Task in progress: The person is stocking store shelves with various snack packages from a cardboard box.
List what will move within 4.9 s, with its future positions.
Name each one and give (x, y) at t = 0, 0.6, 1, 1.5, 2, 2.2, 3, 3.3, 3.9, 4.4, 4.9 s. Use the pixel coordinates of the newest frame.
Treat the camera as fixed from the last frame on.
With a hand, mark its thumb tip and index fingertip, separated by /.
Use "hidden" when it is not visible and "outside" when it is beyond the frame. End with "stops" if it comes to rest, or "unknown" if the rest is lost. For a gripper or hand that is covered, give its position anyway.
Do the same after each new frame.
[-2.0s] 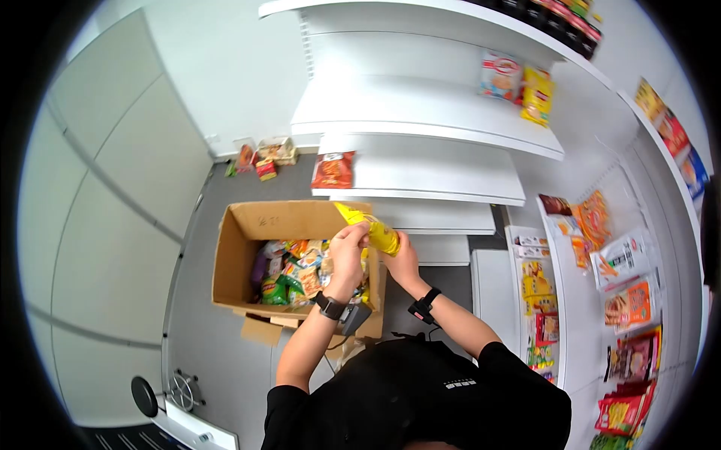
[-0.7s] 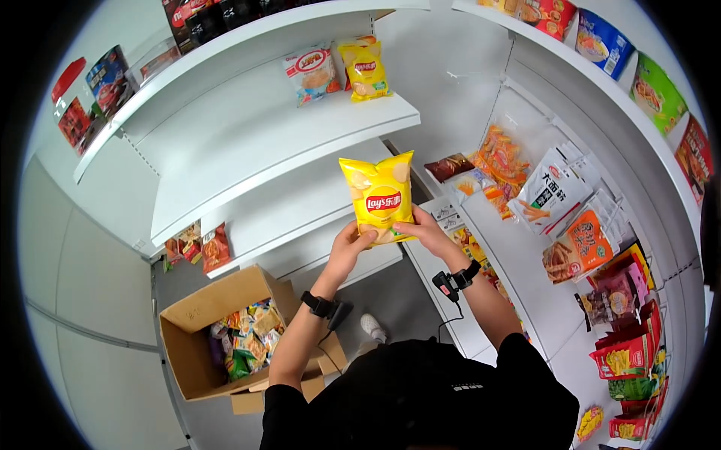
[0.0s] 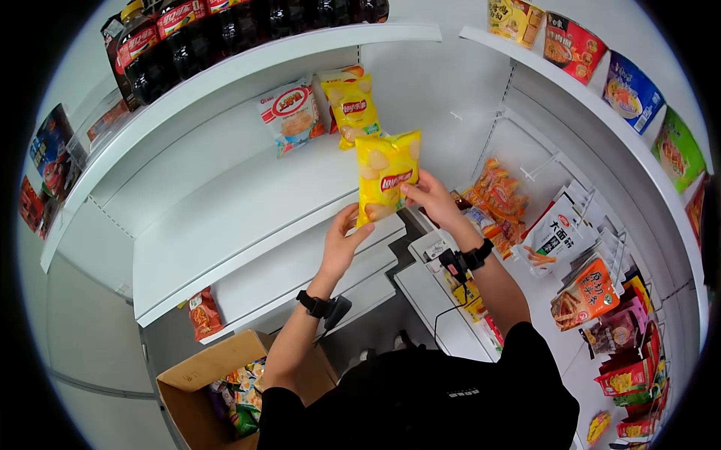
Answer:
yellow Lay's chip bag: (388, 177) (369, 121) (367, 115) (372, 133) stops
left hand: (372, 227)/(359, 204) (350, 229)/(337, 212) unknown
right hand: (404, 186)/(401, 177) (384, 125)/(383, 125) (386, 124)/(386, 120) (407, 132)/(409, 128) (424, 173)/(422, 171) (429, 196)/(425, 195) (449, 290)/(445, 290) (427, 328)/(423, 327) (329, 395)/(328, 394) (289, 416)/(289, 416) (262, 405)/(263, 407)

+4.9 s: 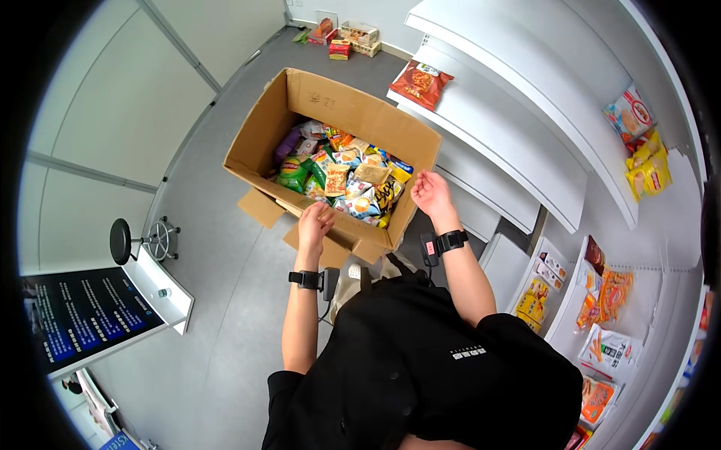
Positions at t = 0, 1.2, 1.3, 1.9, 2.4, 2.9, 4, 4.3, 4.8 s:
black and yellow Lay's wavy chip bag: (389, 192) (387, 178) (386, 177) (391, 166) (379, 158) (392, 146) (569, 228) (596, 252) (633, 223)
left hand: (318, 204)/(322, 201) (310, 181)/(315, 184) (310, 180)/(315, 183) (313, 186)/(318, 188) (352, 192)/(336, 183) (373, 186)/(353, 160) (567, 249)/(560, 228) (597, 272)/(595, 249) (638, 246)/(633, 230)
right hand: (427, 171)/(424, 172) (377, 183)/(377, 190) (373, 186)/(375, 192) (378, 177)/(377, 180) (379, 161)/(376, 168) (379, 155)/(371, 160) (590, 245)/(585, 232) (613, 270)/(610, 259) (647, 252)/(645, 239)

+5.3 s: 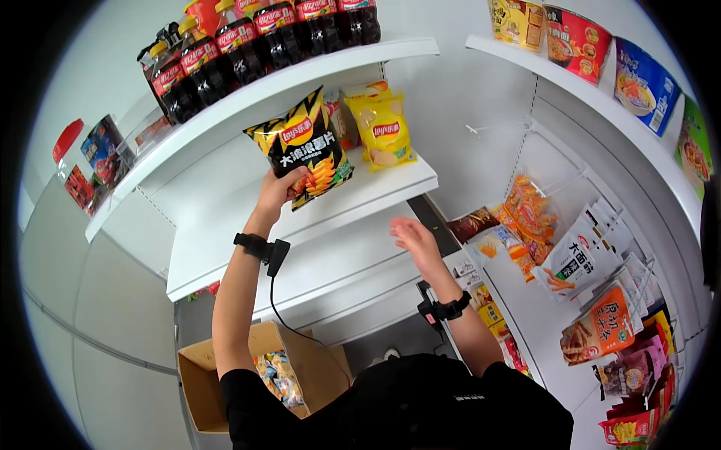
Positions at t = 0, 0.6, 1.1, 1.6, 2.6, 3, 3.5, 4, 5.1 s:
black and yellow Lay's wavy chip bag: (302, 150) (318, 126) (322, 130) (328, 149) stops
left hand: (304, 166)/(301, 166) (321, 139)/(319, 138) (321, 147)/(319, 145) (311, 157)/(292, 158) (296, 353)/(294, 349) (275, 401)/(277, 398) (253, 426)/(259, 426) (239, 424)/(247, 424) (256, 386)/(266, 390)
right hand: (400, 227)/(395, 221) (403, 202)/(395, 204) (403, 205)/(395, 207) (402, 216)/(394, 219) (399, 322)/(390, 327) (345, 358)/(341, 364) (284, 386)/(284, 390) (267, 392)/(272, 393) (266, 351)/(275, 349)

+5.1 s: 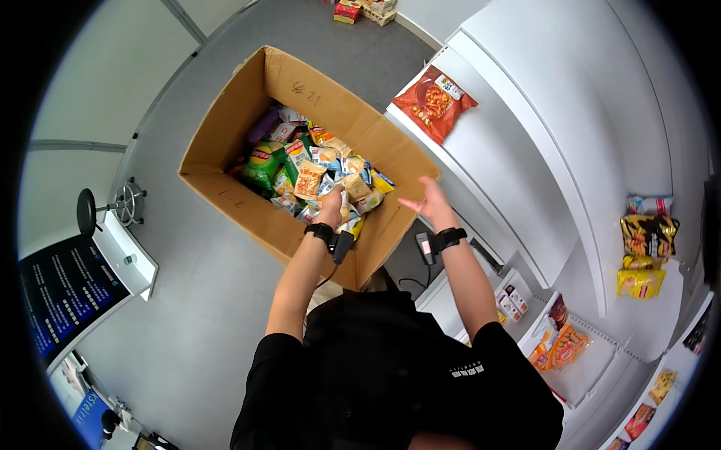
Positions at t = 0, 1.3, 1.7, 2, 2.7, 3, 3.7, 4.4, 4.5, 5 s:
small yellow snack box: hidden (370, 174) (365, 186) (348, 196) (381, 256) (427, 279) (522, 355) (520, 356) (521, 354) (513, 333)
left hand: (344, 183)/(338, 188) (370, 169)/(354, 171) (360, 182)/(340, 182) (339, 195)/(318, 189) (363, 252)/(340, 225) (413, 276)/(409, 241) (526, 351)/(527, 330) (527, 352)/(526, 332) (529, 352)/(528, 333) (533, 327)/(529, 315)
right hand: (419, 177)/(420, 180) (408, 177)/(404, 180) (413, 179)/(411, 179) (431, 192)/(423, 189) (410, 290)/(405, 268) (450, 313)/(443, 289) (521, 377)/(518, 361) (512, 378)/(507, 362) (513, 374)/(507, 359) (505, 348)/(500, 341)

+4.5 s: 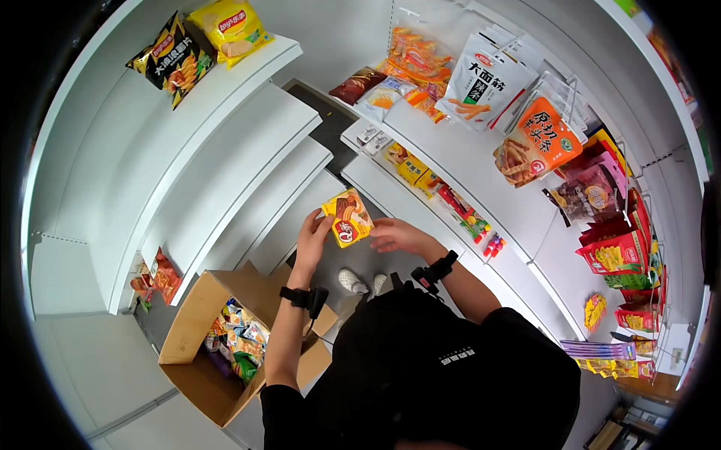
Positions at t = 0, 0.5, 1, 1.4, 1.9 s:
small yellow snack box: (348, 218) (355, 204) (369, 182) (374, 164) (384, 155)
left hand: (330, 218)/(322, 211) (315, 204)/(315, 200) (307, 219)/(309, 218) (291, 224)/(293, 223) (296, 202)/(296, 203)
right hand: (373, 231)/(369, 227) (371, 217)/(367, 219) (375, 192)/(373, 196) (378, 171)/(375, 178) (385, 164)/(382, 169)

